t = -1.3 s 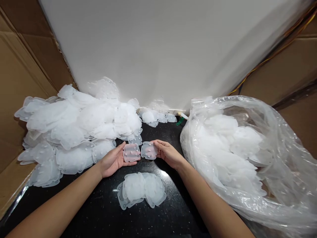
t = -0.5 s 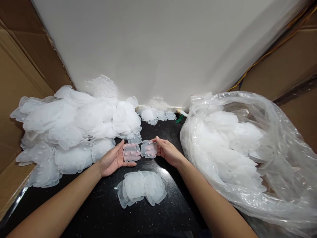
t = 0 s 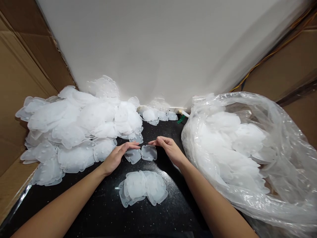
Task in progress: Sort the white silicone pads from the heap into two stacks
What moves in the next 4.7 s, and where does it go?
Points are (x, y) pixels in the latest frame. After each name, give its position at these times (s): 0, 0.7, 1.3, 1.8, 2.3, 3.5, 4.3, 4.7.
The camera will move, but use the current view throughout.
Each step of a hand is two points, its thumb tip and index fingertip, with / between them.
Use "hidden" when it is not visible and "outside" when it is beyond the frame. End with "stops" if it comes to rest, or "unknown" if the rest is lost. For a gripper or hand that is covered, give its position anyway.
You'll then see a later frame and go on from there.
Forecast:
translucent white silicone pad: (133, 155) (133, 155) (134, 156) (134, 157) (137, 167) hidden hidden hidden
translucent white silicone pad: (149, 153) (149, 153) (150, 153) (151, 153) (149, 164) hidden hidden hidden
small pile of white silicone pads: hidden hidden hidden hidden (129, 125) (133, 134) (136, 133) (138, 133)
left hand: (128, 142)/(139, 148) (126, 146)/(131, 142) (131, 152)/(133, 142) (131, 149)/(132, 141) (132, 171)/(144, 165) (126, 141)/(126, 140) (136, 150)/(134, 147) (135, 149)/(131, 148)
right hand: (157, 137)/(154, 146) (156, 143)/(151, 144) (149, 156)/(153, 149) (153, 147)/(153, 146) (152, 166)/(154, 164) (146, 139)/(138, 140) (142, 149)/(142, 144) (145, 145)/(143, 140)

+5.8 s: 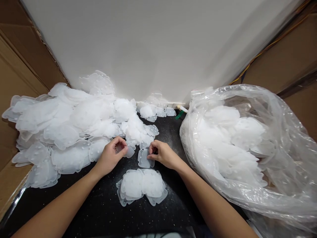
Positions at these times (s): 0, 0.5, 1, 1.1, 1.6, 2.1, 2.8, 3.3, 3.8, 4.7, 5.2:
translucent white silicone pad: (128, 150) (130, 153) (130, 153) (130, 153) (134, 153) (128, 152) (115, 163) (119, 158) (111, 164) (107, 165) (110, 166)
translucent white silicone pad: (146, 158) (148, 155) (148, 156) (148, 156) (149, 145) (148, 148) (158, 144) (161, 148) (164, 153) (163, 150) (161, 155)
left hand: (127, 147)/(126, 146) (128, 147)/(130, 142) (127, 147)/(129, 140) (128, 148)/(130, 139) (131, 154)/(134, 146) (129, 142)/(130, 142) (128, 142)/(122, 149) (126, 143)/(125, 136) (124, 148)/(127, 142) (122, 137)/(126, 140) (127, 143)/(127, 142)
right hand: (148, 158)/(151, 154) (152, 145)/(151, 144) (158, 150)/(152, 147) (158, 152)/(152, 149) (152, 146)/(153, 146) (152, 144)/(151, 141) (149, 146)/(151, 143) (149, 143)/(152, 141) (152, 140)/(150, 147) (154, 135)/(151, 143) (155, 139)/(151, 148)

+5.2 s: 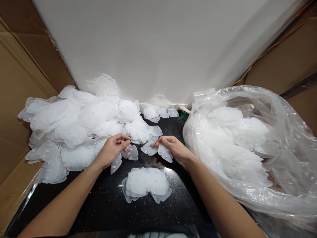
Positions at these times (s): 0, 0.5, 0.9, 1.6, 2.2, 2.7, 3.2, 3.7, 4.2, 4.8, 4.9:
stack of white silicone pads: (147, 184) (147, 184) (147, 184) (147, 185) (146, 184) (150, 184) (136, 169) (194, 137) (248, 107) hidden hidden
translucent white silicone pad: (130, 153) (130, 158) (129, 159) hidden hidden hidden hidden hidden hidden hidden hidden
left hand: (132, 142)/(131, 141) (130, 141)/(130, 142) (130, 141)/(129, 142) (145, 159)/(146, 163) (148, 173)/(151, 170) (144, 159)/(148, 162) (125, 141)/(124, 142) (139, 148)/(142, 153) (138, 155)/(142, 154) (131, 143)/(132, 147) (132, 143)/(132, 144)
right hand: (159, 138)/(155, 147) (161, 134)/(165, 144) (159, 137)/(162, 143) (142, 171)/(147, 166) (152, 187)/(155, 173) (153, 182)/(158, 174) (127, 172)/(135, 155) unknown

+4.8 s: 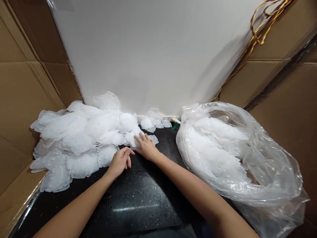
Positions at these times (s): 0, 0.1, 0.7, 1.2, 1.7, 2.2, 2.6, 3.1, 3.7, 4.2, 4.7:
small pile of white silicone pads: (139, 138) (137, 138) (140, 149) (142, 144) (141, 139) stops
translucent white silicone pad: hidden hidden hidden hidden (139, 157) (138, 161) (138, 163) (139, 165) (139, 166) (136, 185) (136, 185)
translucent white silicone pad: hidden hidden hidden (158, 144) (151, 145) (154, 161) (154, 165) (155, 169) (158, 160) (160, 183) (160, 183)
left hand: (134, 149)/(134, 153) (134, 149)/(134, 150) (137, 157)/(137, 151) (131, 154)/(138, 151) (140, 149)/(146, 156) (135, 146)/(143, 155) (135, 145)/(142, 157) (136, 146)/(144, 159) (134, 146)/(145, 159) (143, 171)/(145, 174) (138, 155)/(137, 146)
right hand: (136, 146)/(135, 136) (140, 140)/(136, 133) (153, 148)/(151, 143) (159, 146)/(157, 145) (151, 150)/(146, 147) (155, 148)/(152, 153) (156, 146)/(151, 157) (155, 147)/(149, 162) (163, 143)/(153, 155) (154, 157)/(151, 154) (152, 159)/(150, 150)

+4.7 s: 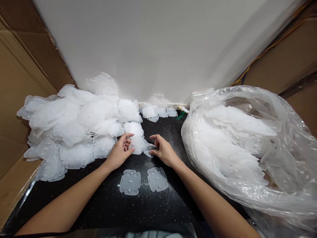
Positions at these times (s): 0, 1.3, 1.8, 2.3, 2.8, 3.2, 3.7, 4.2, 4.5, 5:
translucent white silicone pad: hidden (134, 152) (131, 180) (131, 182) (131, 182) (131, 182) (131, 182) (131, 182) (131, 182) hidden
translucent white silicone pad: (151, 150) (152, 150) (157, 181) (158, 182) (158, 182) (158, 182) (158, 182) (158, 182) (158, 182) hidden
translucent white silicone pad: hidden hidden hidden (130, 143) (132, 147) (131, 148) (132, 149) (133, 150) (133, 150) (133, 178)
translucent white silicone pad: hidden hidden hidden (143, 144) (149, 143) (149, 146) (150, 147) (151, 148) (150, 148) (156, 179)
left hand: (136, 148)/(135, 137) (134, 146)/(135, 143) (124, 186)/(139, 179) (128, 145)/(129, 136) (134, 146)/(131, 139) (130, 140)/(133, 140) (125, 135)/(134, 139) (125, 135)/(134, 141) (126, 136)/(134, 141) (132, 165)/(137, 175)
right hand: (151, 152)/(150, 142) (155, 140)/(150, 145) (168, 178)/(157, 177) (143, 146)/(146, 144) (153, 143)/(150, 138) (160, 131)/(147, 138) (160, 131)/(147, 140) (160, 132)/(148, 140) (157, 135)/(149, 140) (162, 144)/(156, 162)

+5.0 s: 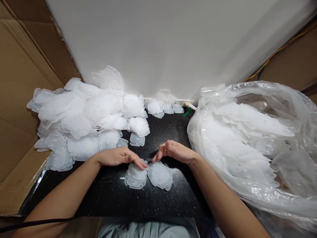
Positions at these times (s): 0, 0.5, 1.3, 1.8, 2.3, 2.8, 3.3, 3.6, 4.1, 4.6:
translucent white silicone pad: (137, 139) (137, 139) (138, 143) (135, 142) (135, 142) (136, 142) (136, 144) (136, 144) (135, 172) (135, 172)
translucent white silicone pad: hidden hidden (141, 131) (153, 138) (154, 139) (155, 141) (155, 142) (155, 142) (158, 175) (158, 175)
left hand: (137, 159)/(142, 169) (134, 140)/(136, 133) (134, 141)/(136, 132) (134, 143)/(137, 133) (137, 135)/(134, 135) (128, 128)/(138, 132) (127, 127)/(139, 133) (126, 127)/(140, 133) (137, 158)/(144, 161) (137, 133)/(136, 134)
right hand: (168, 140)/(160, 157) (146, 141)/(147, 136) (139, 134)/(143, 130) (156, 134)/(153, 131) (167, 126)/(154, 133) (166, 126)/(154, 134) (165, 128)/(156, 136) (164, 128)/(156, 136) (156, 140)/(153, 145) (147, 128)/(148, 129)

